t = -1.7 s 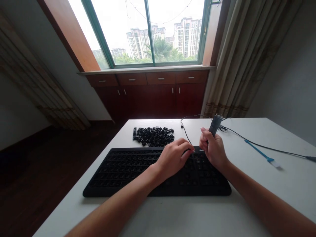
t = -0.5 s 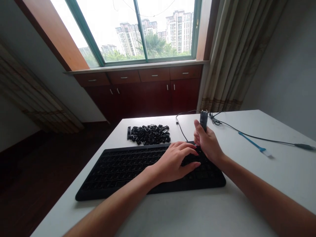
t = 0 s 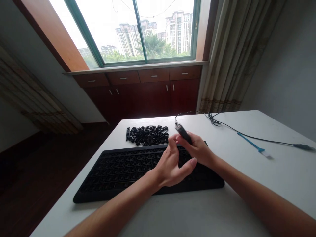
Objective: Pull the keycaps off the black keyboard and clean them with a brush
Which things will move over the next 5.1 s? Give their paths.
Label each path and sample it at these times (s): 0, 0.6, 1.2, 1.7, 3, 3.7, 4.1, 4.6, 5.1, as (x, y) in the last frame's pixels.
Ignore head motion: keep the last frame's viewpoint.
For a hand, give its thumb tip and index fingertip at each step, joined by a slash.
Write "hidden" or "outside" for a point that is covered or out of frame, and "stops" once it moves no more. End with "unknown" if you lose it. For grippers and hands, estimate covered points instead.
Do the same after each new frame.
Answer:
dark grey keycap puller: (185, 135) (183, 146) (184, 145) (210, 122) (205, 123) (195, 136) (196, 141) (216, 122) (216, 121)
left hand: (195, 158)/(186, 138) (202, 159)/(190, 160) (203, 164)/(193, 157) (199, 160)/(202, 156) (199, 165)/(198, 153) (201, 168)/(200, 155) (200, 167)/(196, 156) (200, 168)/(203, 156) (185, 151)/(193, 151)
right hand: (179, 138)/(179, 142) (178, 150)/(183, 152) (177, 146)/(186, 150) (206, 116)/(206, 132) (199, 121)/(204, 135) (187, 138)/(192, 144) (185, 142)/(193, 147) (210, 115)/(210, 131) (211, 114)/(210, 129)

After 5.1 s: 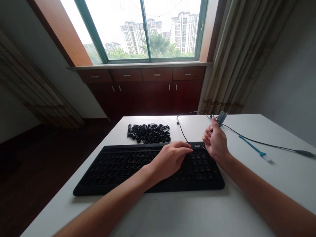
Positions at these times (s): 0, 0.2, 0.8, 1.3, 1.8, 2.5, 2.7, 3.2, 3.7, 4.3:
dark grey keycap puller: (218, 123) (215, 122) (211, 123) (205, 134) (211, 137) (210, 132) (219, 132) (207, 124) (203, 129) (210, 123)
left hand: (186, 151)/(194, 151) (174, 139)/(178, 139) (193, 158)/(194, 153) (193, 159)/(194, 153) (193, 159)/(195, 152) (193, 158)/(194, 152) (193, 158)/(194, 152) (192, 158)/(194, 151) (188, 149)/(186, 144) (193, 157)/(192, 150)
right hand: (214, 116)/(212, 131) (209, 117)/(211, 129) (202, 120)/(209, 134) (195, 134)/(204, 146) (198, 137)/(205, 148) (200, 131)/(205, 145) (206, 131)/(207, 144) (199, 124)/(206, 135) (195, 129)/(204, 139) (205, 118)/(203, 130)

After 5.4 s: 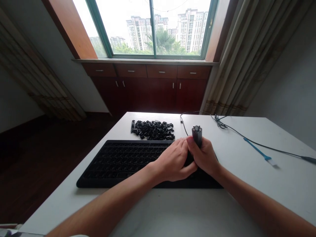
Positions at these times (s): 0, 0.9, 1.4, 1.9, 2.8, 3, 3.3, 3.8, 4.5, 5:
dark grey keycap puller: (197, 138) (220, 128) (215, 125) (208, 128) (217, 134) (219, 129) (224, 124) (213, 123) (213, 125) (210, 123)
left hand: (198, 162)/(200, 144) (194, 155)/(197, 147) (178, 136)/(180, 136) (206, 167)/(203, 143) (207, 159)/(209, 141) (205, 161)/(205, 141) (199, 155)/(202, 152) (177, 137)/(179, 137) (206, 167)/(209, 160) (207, 169)/(211, 161)
right hand: (186, 139)/(192, 149) (211, 123)/(211, 142) (208, 120)/(211, 138) (200, 124)/(204, 140) (202, 133)/(207, 148) (209, 128)/(209, 147) (217, 119)/(216, 138) (207, 120)/(212, 134) (210, 122)/(210, 136) (206, 120)/(208, 134)

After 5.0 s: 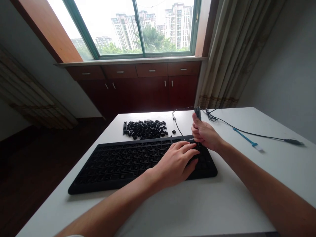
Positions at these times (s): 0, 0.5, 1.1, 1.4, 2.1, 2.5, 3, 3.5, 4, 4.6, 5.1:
dark grey keycap puller: (198, 118) (197, 119) (200, 116) (198, 117) (189, 126) (194, 130) (199, 126) (206, 116) (200, 125) (195, 125) (197, 127)
left hand: (198, 161)/(202, 154) (198, 162)/(201, 155) (200, 163)/(202, 157) (200, 164)/(201, 157) (199, 161)/(197, 151) (198, 159)/(197, 142) (198, 159)/(194, 139) (197, 159)/(193, 141) (204, 163)/(205, 149) (210, 140)/(198, 128) (210, 142)/(201, 131)
right hand: (194, 114)/(197, 128) (191, 118)/(197, 131) (196, 114)/(200, 128) (193, 116)/(198, 130) (182, 129)/(188, 138) (185, 131)/(193, 140) (190, 126)/(195, 139) (200, 113)/(201, 130) (192, 126)/(196, 140) (185, 128)/(192, 137) (187, 129)/(197, 139)

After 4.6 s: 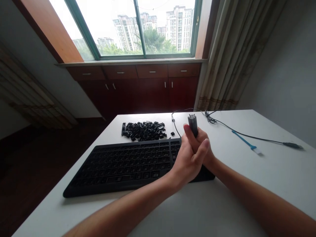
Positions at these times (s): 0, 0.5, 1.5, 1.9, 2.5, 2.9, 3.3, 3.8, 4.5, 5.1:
dark grey keycap puller: (194, 127) (195, 130) (205, 119) (200, 121) (204, 125) (198, 128) (198, 132) (184, 132) (200, 134) (215, 124)
left hand: (208, 143)/(196, 130) (208, 145)/(200, 133) (172, 134)/(177, 136) (174, 135)/(175, 130) (183, 159)/(189, 156) (181, 158)/(189, 156) (177, 138)/(183, 138) (191, 142)/(192, 135) (194, 144)/(197, 136) (194, 158)/(193, 152)
right hand: (183, 130)/(191, 139) (185, 132)/(195, 141) (198, 116)/(200, 132) (194, 116)/(198, 130) (199, 119)/(195, 121) (191, 123)/(194, 137) (185, 133)/(192, 146) (176, 138)/(182, 149) (186, 136)/(192, 149) (200, 124)/(208, 139)

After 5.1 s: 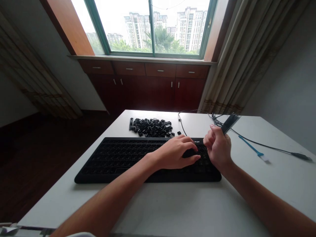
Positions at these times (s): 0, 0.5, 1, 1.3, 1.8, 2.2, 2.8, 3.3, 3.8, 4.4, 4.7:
dark grey keycap puller: (226, 126) (205, 129) (200, 131) (202, 130) (192, 135) (199, 138) (216, 127) (216, 127) (213, 126) (218, 124) (219, 124)
left hand: (202, 158)/(200, 152) (207, 180)/(203, 136) (222, 177)/(200, 133) (220, 176)/(195, 129) (218, 162)/(200, 134) (218, 160)/(205, 152) (199, 163)/(196, 154) (176, 131)/(175, 131) (189, 146)/(187, 142) (203, 188)/(196, 164) (197, 192)/(198, 143)
right hand: (210, 125)/(217, 140) (193, 132)/(198, 145) (192, 131)/(195, 145) (195, 127)/(196, 144) (183, 139)/(186, 148) (185, 140)/(191, 150) (201, 126)/(207, 141) (203, 125)/(203, 137) (201, 125)/(201, 122) (212, 121)/(209, 119) (212, 122)/(209, 125)

